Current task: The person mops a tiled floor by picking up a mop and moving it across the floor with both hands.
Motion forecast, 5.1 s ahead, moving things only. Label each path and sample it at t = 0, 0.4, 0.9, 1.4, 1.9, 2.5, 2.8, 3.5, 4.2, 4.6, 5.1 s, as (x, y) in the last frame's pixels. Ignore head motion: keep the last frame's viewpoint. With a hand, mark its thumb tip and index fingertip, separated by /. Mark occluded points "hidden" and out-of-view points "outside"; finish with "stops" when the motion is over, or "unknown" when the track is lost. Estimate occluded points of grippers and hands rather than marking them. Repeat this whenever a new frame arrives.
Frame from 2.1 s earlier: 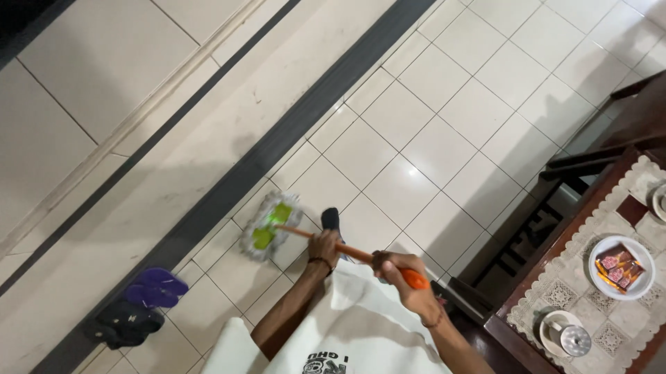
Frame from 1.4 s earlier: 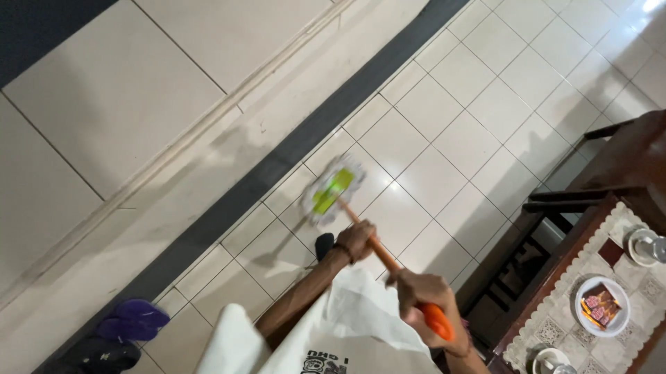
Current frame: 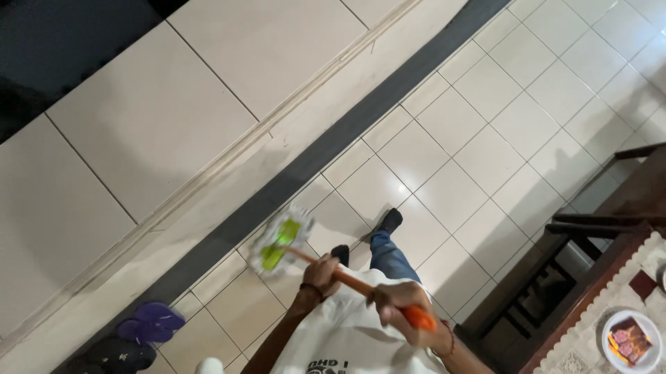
orange-handled mop with green and white head: (291, 251) (305, 232) (375, 155) (312, 219) (420, 164) (376, 196) (358, 195) (419, 156) (466, 189) (461, 262) (428, 317)
left hand: (338, 273)/(336, 270) (356, 257)/(352, 255) (382, 202)/(378, 203) (346, 246)/(341, 246) (417, 208)/(411, 206) (393, 241)/(389, 237) (387, 235)/(385, 234) (424, 226)/(417, 222) (418, 239)/(413, 236) (383, 295)/(383, 291) (363, 314)/(363, 308)
right hand: (381, 309)/(394, 324) (402, 295)/(408, 311) (359, 283)/(373, 281) (390, 264)/(396, 277) (426, 246)/(434, 257) (476, 249)/(477, 267) (478, 229)/(476, 255) (471, 283)/(470, 286) (456, 270)/(443, 290) (411, 334)/(399, 354) (445, 322)/(425, 336)

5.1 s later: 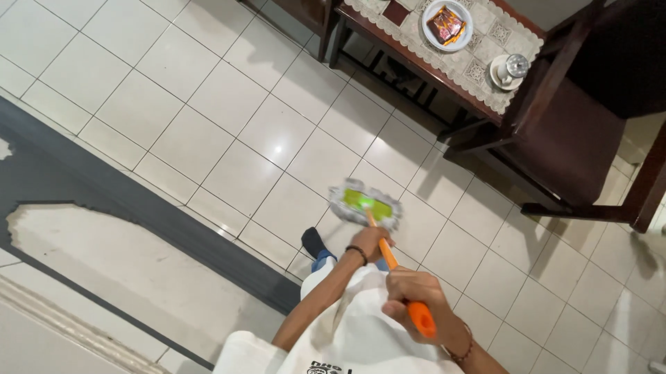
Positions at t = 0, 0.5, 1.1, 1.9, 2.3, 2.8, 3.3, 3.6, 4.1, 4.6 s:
orange-handled mop with green and white head: (371, 218) (309, 185) (367, 217) (311, 169) (365, 193) (233, 115) (375, 182) (352, 164) (299, 103) (362, 168)
left hand: (392, 244)/(386, 244) (360, 222)/(362, 221) (363, 249)/(365, 246) (340, 225)/(344, 224) (354, 231)/(360, 231) (287, 189)/(295, 182) (371, 233)/(378, 232) (357, 216)/(364, 213) (337, 182)/(340, 177) (354, 214)/(363, 212)
right hand: (381, 306)/(400, 306) (415, 286)/(429, 297) (326, 276)/(347, 282) (337, 252)/(351, 265) (300, 236)/(315, 243) (308, 213)/(316, 222) (339, 220)/(352, 235) (323, 207)/(336, 217) (341, 196)/(351, 215) (317, 182)/(322, 191)

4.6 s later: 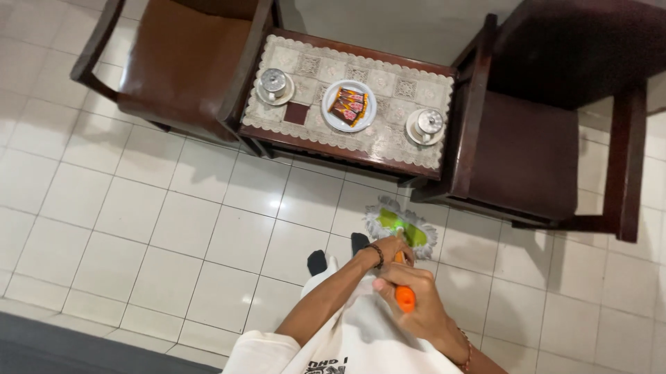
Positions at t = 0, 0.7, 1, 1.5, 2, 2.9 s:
orange-handled mop with green and white head: (401, 234) (330, 181) (396, 218) (305, 209) (245, 240) (355, 195)
left hand: (400, 266)/(408, 262) (376, 239)/(375, 233) (408, 257)/(411, 253) (337, 258)/(336, 256) (301, 246)/(296, 252) (377, 240)/(371, 243)
right hand: (376, 285)/(382, 290) (391, 288)/(407, 298) (396, 275)/(405, 288) (326, 329)/(338, 326) (320, 294)/(330, 297) (390, 307)/(401, 305)

